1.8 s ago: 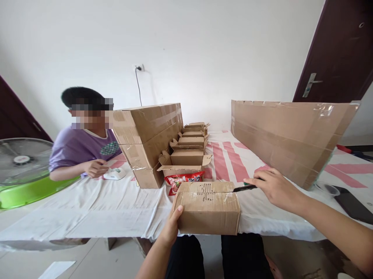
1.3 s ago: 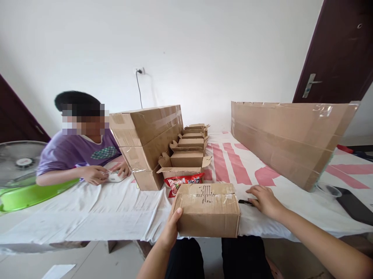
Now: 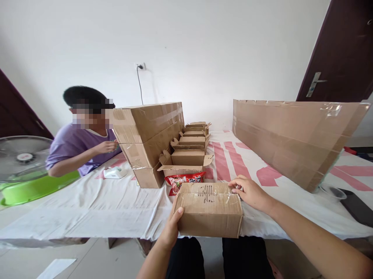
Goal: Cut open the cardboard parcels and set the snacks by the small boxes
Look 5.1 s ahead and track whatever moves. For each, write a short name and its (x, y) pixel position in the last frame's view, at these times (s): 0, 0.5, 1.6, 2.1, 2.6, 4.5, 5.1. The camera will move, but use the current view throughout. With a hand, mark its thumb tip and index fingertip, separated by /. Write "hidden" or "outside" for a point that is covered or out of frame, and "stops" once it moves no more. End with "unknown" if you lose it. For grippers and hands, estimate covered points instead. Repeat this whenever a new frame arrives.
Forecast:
left hand: (179, 206)/(182, 195) (178, 205)/(181, 194) (179, 205)/(182, 194) (178, 206)/(182, 195) (178, 205)/(181, 194) (181, 203)/(183, 194) (165, 207)/(182, 194)
right hand: (233, 189)/(229, 189) (232, 187)/(228, 191) (233, 188)/(231, 193) (234, 189)/(232, 194) (244, 190)/(244, 196) (295, 216)/(291, 212) (255, 235)/(237, 235)

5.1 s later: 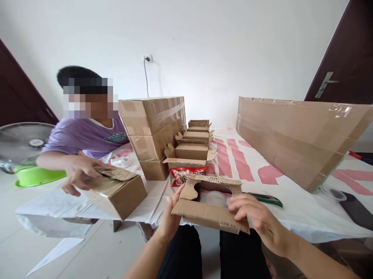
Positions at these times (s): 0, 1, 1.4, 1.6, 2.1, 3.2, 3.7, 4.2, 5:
small cardboard parcel: (210, 204) (213, 205) (212, 202) (212, 203) (214, 196) (212, 197) (210, 196) (209, 196) (199, 189)
pink wet wipes pack: (214, 199) (214, 199) (214, 199) (214, 199) (214, 199) (222, 195) (218, 194) (221, 195) (213, 183)
left hand: (170, 195)/(186, 185) (194, 205)/(191, 189) (193, 208)/(197, 176) (191, 213)/(196, 177) (196, 210)/(194, 175) (202, 192)/(204, 195) (199, 193)/(199, 192) (202, 185)/(201, 188) (200, 164)/(199, 168)
right hand: (255, 224)/(238, 224) (231, 204)/(231, 206) (228, 209)/(234, 187) (235, 220)/(235, 184) (234, 204)/(239, 176) (234, 211)/(232, 201) (233, 210)/(232, 197) (232, 211)/(230, 199) (228, 208)/(240, 183)

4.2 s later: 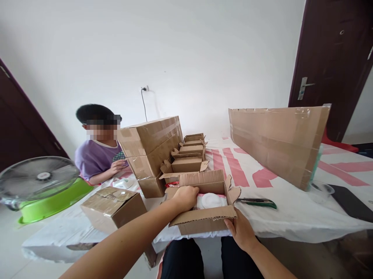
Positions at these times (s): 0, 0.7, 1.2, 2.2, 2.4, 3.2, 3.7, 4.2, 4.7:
small cardboard parcel: (204, 206) (193, 199) (198, 206) (195, 201) (195, 201) (195, 201) (185, 195) (179, 191) (184, 182)
pink wet wipes pack: (211, 201) (197, 190) (195, 179) (213, 152) (213, 155) (219, 250) (197, 227) (190, 220) (196, 212)
left hand: (195, 195)/(196, 198) (189, 175)/(190, 179) (179, 163)/(181, 165) (208, 146)/(199, 144) (211, 149)/(201, 145) (202, 257)/(207, 227) (185, 230)/(187, 214) (175, 206)/(178, 214) (185, 198)/(186, 195)
right hand: (226, 218)/(224, 207) (221, 215)/(231, 189) (214, 229)/(216, 193) (217, 152)/(218, 149) (218, 155)/(219, 151) (245, 268)/(235, 228) (210, 234)/(209, 209) (206, 228)/(204, 208) (211, 219)/(210, 204)

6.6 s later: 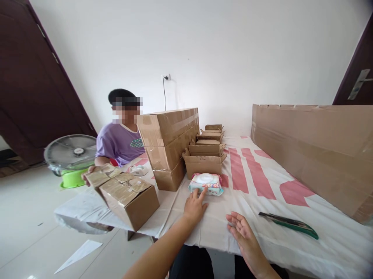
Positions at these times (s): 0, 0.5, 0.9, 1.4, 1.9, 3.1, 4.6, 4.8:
green and black utility knife: (289, 224) (289, 224) (289, 224) (289, 224) (289, 224) (289, 224) (282, 221) (279, 208)
small taped cardboard parcel: (129, 200) (129, 200) (129, 200) (159, 219) (212, 217) (215, 218) (211, 242) (209, 242)
small taped cardboard parcel: (100, 180) (100, 180) (100, 180) (100, 180) (100, 180) (145, 212) (142, 211) (142, 211)
left hand: (204, 204)/(206, 187) (209, 196)/(205, 182) (178, 236)/(176, 220) (170, 226)/(160, 210) (155, 190)/(149, 179) (117, 218)/(118, 204) (191, 209)/(195, 190) (191, 209)/(194, 189)
right hand: (234, 225)/(231, 214) (234, 228)/(230, 218) (232, 230)/(227, 224) (226, 240)/(228, 218) (219, 248)/(243, 212) (222, 244)/(246, 217) (288, 225)/(283, 218) (285, 212)/(283, 205)

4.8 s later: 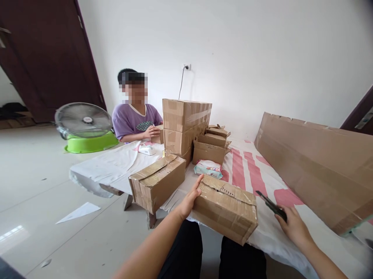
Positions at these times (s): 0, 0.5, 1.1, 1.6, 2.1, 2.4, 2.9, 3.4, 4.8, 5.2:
green and black utility knife: (272, 206) (218, 185) (251, 198) (262, 206) (282, 206) (277, 215) (276, 226) hidden (276, 225) (278, 228)
right hand: (277, 211)/(276, 205) (230, 188)/(221, 185) (272, 202)/(253, 200) (287, 211)/(264, 207) (299, 215)/(289, 206) (284, 222)/(280, 212) (255, 192)/(252, 190) (250, 200)/(248, 204) (281, 230)/(275, 217) (238, 208)/(239, 191)

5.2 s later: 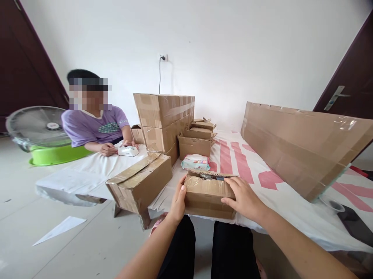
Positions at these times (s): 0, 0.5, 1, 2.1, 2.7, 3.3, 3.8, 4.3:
small taped cardboard parcel: (210, 195) (209, 195) (211, 192) (212, 192) (210, 191) (210, 191) (210, 191) (211, 187)
white and brown Meal snack packet: (212, 184) (212, 184) (212, 184) (211, 185) (204, 133) (203, 145) (210, 144) (246, 147)
left hand: (184, 184)/(187, 175) (195, 177)/(197, 178) (198, 192)/(193, 185) (196, 183)/(198, 181) (190, 127)/(190, 127) (194, 137)/(196, 137) (200, 134)/(202, 132) (216, 211)/(225, 184)
right hand: (222, 196)/(222, 180) (228, 197)/(224, 200) (232, 193)/(237, 189) (245, 199)/(235, 188) (235, 155)/(234, 153) (212, 150)/(213, 144) (218, 143)/(220, 147) (258, 153)/(254, 153)

